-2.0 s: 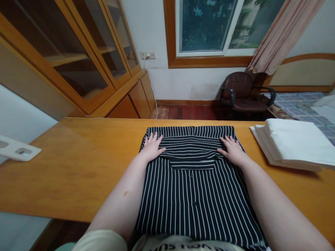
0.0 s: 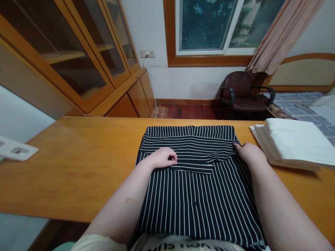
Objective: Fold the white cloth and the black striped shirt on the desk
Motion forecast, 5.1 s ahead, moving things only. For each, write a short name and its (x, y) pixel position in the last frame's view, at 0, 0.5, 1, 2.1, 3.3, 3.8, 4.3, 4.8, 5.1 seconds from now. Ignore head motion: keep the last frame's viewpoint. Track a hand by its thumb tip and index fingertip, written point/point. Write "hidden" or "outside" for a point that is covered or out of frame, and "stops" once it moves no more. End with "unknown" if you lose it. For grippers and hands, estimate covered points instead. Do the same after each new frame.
left hand: (177, 163)/(176, 164) (177, 163)/(176, 164) (170, 148)/(166, 137) (163, 140)/(158, 132) (172, 130)/(166, 124) unknown
right hand: (235, 143)/(241, 150) (239, 144)/(243, 149) (232, 141)/(238, 137) (186, 136)/(188, 126) (212, 132)/(217, 125) (212, 131)/(215, 124) (224, 124)/(231, 123) (221, 127)/(223, 126) (238, 125)/(240, 123)

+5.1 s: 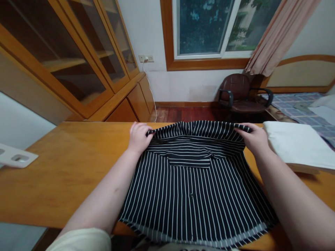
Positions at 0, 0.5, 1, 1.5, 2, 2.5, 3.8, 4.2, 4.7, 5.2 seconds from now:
black striped shirt: (193, 178) (193, 185) (192, 163) (195, 163) (194, 173) (194, 174) (198, 179) stops
left hand: (153, 133)/(153, 131) (159, 163)/(163, 150) (165, 145)/(166, 136) (144, 135)/(146, 131) (134, 190)/(146, 186) (139, 179)/(136, 182) (137, 193)/(129, 194) (182, 165)/(182, 152) (185, 159)/(181, 148) (160, 155)/(156, 146)
right hand: (235, 129)/(237, 127) (217, 167)/(215, 156) (212, 146)/(212, 139) (246, 132)/(243, 131) (255, 186)/(249, 181) (255, 177)/(258, 183) (259, 184)/(265, 187) (198, 166)/(198, 152) (191, 159)/(192, 148) (224, 152)/(227, 144)

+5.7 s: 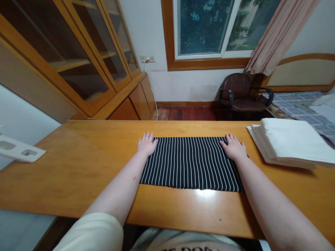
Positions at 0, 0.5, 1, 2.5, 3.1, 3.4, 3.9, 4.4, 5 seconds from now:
black striped shirt: (192, 163) (191, 159) (191, 160) (189, 161) (204, 159) (206, 159) (197, 162) (198, 171) (199, 171)
left hand: (157, 139)/(152, 133) (163, 138)/(161, 129) (171, 161)/(167, 150) (143, 164)/(139, 156) (196, 165)/(201, 150) (199, 173)/(203, 157) (215, 198)/(204, 175) (165, 162)/(163, 152) (177, 158)/(181, 158)
right hand: (221, 140)/(227, 134) (214, 139)/(218, 131) (197, 163)/(199, 152) (224, 162)/(227, 150) (224, 161)/(227, 150) (224, 161)/(227, 150) (210, 147)/(207, 137) (211, 146)/(211, 148) (205, 170)/(207, 172)

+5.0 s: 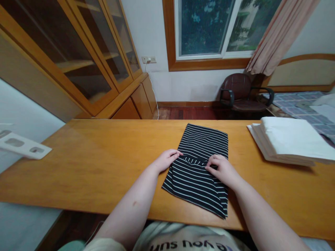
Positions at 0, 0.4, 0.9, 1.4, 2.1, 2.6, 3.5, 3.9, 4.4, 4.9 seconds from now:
black striped shirt: (200, 167) (201, 167) (200, 167) (200, 168) (197, 163) (197, 165) (196, 159) (197, 158) (194, 157) (195, 155)
left hand: (179, 155)/(183, 156) (179, 157)/(182, 156) (180, 155)/(179, 153) (182, 160)/(181, 159) (184, 160)/(180, 162) (185, 165)/(182, 164) (178, 152)/(178, 153) (178, 151)/(177, 152) (175, 149)/(174, 150) (198, 176)/(201, 162)
right hand: (206, 166)/(208, 168) (213, 166)/(215, 170) (213, 167)/(215, 170) (209, 172)/(211, 163) (205, 162)/(206, 156) (214, 153)/(218, 157) (215, 150)/(217, 153) (219, 146)/(221, 149) (199, 159)/(198, 148) (202, 154)/(197, 147)

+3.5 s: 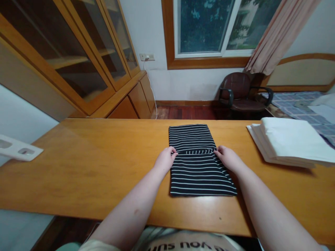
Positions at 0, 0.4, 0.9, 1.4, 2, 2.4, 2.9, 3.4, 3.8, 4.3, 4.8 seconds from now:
left hand: (176, 153)/(176, 154) (176, 152)/(175, 153) (173, 150)/(172, 151) (197, 179)/(200, 164) (178, 154)/(177, 145) (209, 193)/(211, 173) (192, 182)/(193, 167) (189, 181)/(187, 164) (184, 192)/(186, 171) (170, 171)/(181, 161) (180, 164)/(183, 157)
right hand: (214, 151)/(216, 154) (219, 148)/(220, 150) (198, 160)/(197, 149) (200, 156)/(196, 148) (207, 152)/(205, 145) (207, 151)/(205, 145) (209, 149)/(206, 141) (193, 184)/(188, 168) (210, 175)/(206, 162) (208, 166)/(204, 161) (208, 154)/(204, 154)

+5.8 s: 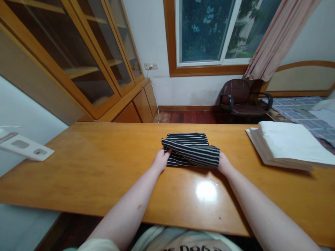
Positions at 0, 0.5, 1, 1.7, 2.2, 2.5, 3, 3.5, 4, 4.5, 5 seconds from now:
left hand: (171, 150)/(172, 149) (172, 151)/(170, 144) (173, 151)/(169, 144) (174, 155)/(174, 147) (174, 152)/(173, 153) (191, 154)/(188, 143) (190, 154)/(179, 142) (190, 156)/(179, 143) (178, 148)/(169, 141) (191, 158)/(185, 146) (182, 152)/(170, 144)
right hand: (207, 153)/(202, 153) (209, 149)/(208, 150) (208, 148)/(211, 151) (215, 147)/(214, 155) (214, 150)/(214, 157) (214, 152)/(215, 157) (215, 148)/(215, 146) (190, 145)/(190, 139) (208, 145)/(208, 140) (194, 154)/(192, 145) (204, 147)/(207, 141)

